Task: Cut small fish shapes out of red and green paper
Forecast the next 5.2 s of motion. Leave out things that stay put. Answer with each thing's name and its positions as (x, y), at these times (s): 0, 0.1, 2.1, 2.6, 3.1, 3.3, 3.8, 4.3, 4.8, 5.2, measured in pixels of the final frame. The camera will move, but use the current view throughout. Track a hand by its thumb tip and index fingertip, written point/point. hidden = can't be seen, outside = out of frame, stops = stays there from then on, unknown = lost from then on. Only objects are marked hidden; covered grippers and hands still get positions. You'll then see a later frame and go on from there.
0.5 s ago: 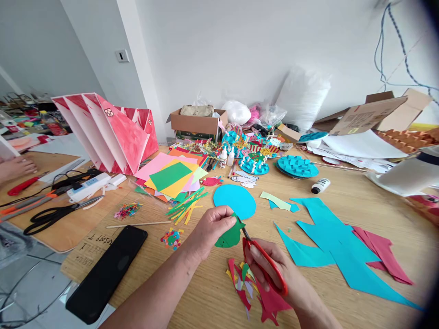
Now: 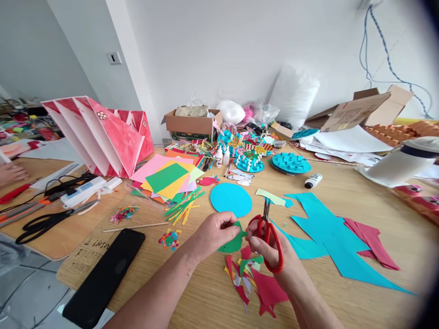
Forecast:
red-handled scissors: (266, 237) (263, 237) (279, 229) (279, 230) (294, 228) (293, 231) (288, 230) (282, 229) (280, 231) (251, 253)
small green paper cutout: (233, 241) (235, 250) (246, 232) (246, 233) (258, 222) (258, 221) (245, 220) (249, 216) (243, 214) (218, 194)
right hand: (248, 236)/(251, 233) (245, 238)/(251, 234) (258, 229)/(262, 227) (259, 229)/(263, 226) (271, 222)/(276, 223) (270, 223)/(276, 224) (263, 226)/(268, 223) (263, 224)/(267, 224) (258, 228)/(263, 229) (238, 241)/(244, 260)

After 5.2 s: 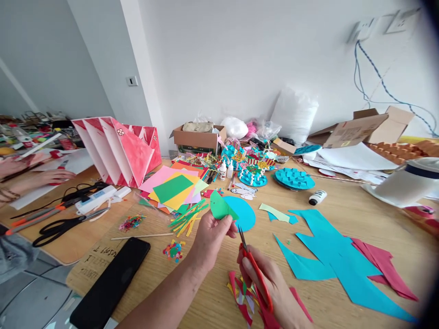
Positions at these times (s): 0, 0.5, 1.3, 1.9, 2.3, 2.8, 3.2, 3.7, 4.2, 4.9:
small green paper cutout: (222, 207) (228, 213) (230, 213) stops
left hand: (234, 216)/(234, 220) (240, 223)/(241, 226) (242, 225)/(244, 232) (241, 224)/(243, 230) (238, 223)/(240, 226) (236, 222)/(239, 224) (235, 222)/(237, 225) (236, 225)/(238, 229) stops

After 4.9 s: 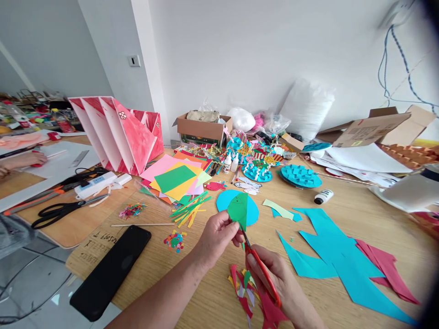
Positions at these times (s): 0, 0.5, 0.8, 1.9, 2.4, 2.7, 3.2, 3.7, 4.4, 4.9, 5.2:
small green paper cutout: (239, 209) (239, 209) (240, 209) (239, 212) (233, 214) (233, 215) (233, 219) (232, 220) stops
left hand: (241, 224)/(244, 228) (238, 221)/(243, 226) (238, 220)/(242, 226) (238, 218)/(240, 221) (238, 219)/(238, 220) (240, 222)/(237, 221) (242, 224)/(238, 228) stops
right hand: (245, 251)/(256, 274) (244, 252)/(257, 273) (245, 252)/(257, 274) (244, 253)/(260, 273) (243, 254)/(258, 275) (246, 249)/(254, 273) (248, 248)/(250, 272) (246, 249)/(246, 272) stops

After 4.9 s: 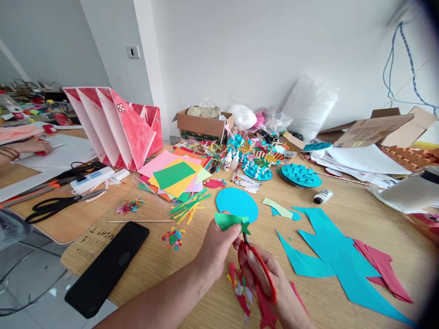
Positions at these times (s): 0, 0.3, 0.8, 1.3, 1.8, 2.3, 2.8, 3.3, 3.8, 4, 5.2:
right hand: (243, 248)/(246, 272) (242, 247)/(245, 270) (242, 249)/(246, 273) (243, 249)/(247, 272) (243, 248)/(248, 272) (243, 249)/(247, 271) (243, 249)/(248, 273) (241, 248)/(242, 265) (243, 248)/(247, 271) (243, 249)/(250, 273) (242, 250)/(255, 273)

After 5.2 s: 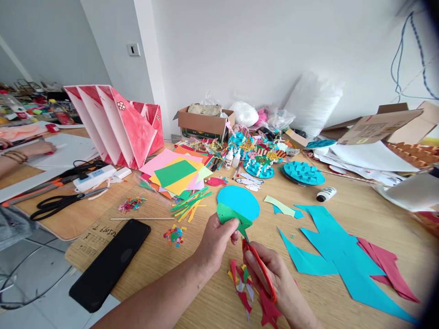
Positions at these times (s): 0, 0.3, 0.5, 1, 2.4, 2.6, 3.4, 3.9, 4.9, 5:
small green paper cutout: (233, 217) (235, 217) (235, 217) (234, 217) (233, 219) (234, 219) (234, 219) (236, 220) (237, 224) (237, 224)
left hand: (239, 220)/(236, 228) (238, 219)/(236, 225) (239, 220)/(236, 226) (238, 220)/(238, 226) (237, 216)/(237, 225) (239, 217)/(235, 227) (237, 217)/(234, 227) (240, 218)/(234, 219) (245, 221)/(236, 226) (245, 221)/(237, 226)
right hand: (243, 247)/(256, 271) (243, 248)/(254, 273) (242, 249)/(254, 273) (243, 248)/(254, 273) (243, 249)/(254, 272) (242, 248)/(253, 272) (242, 248)/(254, 272) (245, 247)/(254, 271) (243, 246)/(245, 268) (244, 246)/(245, 267)

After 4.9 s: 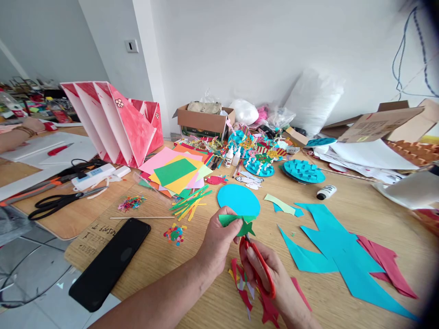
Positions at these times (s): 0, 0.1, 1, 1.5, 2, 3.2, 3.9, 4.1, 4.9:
right hand: (244, 245)/(246, 267) (245, 245)/(245, 265) (246, 244)/(246, 266) (247, 244)/(244, 265) (247, 243)/(253, 269) (245, 244)/(249, 266) (246, 244)/(257, 267) stops

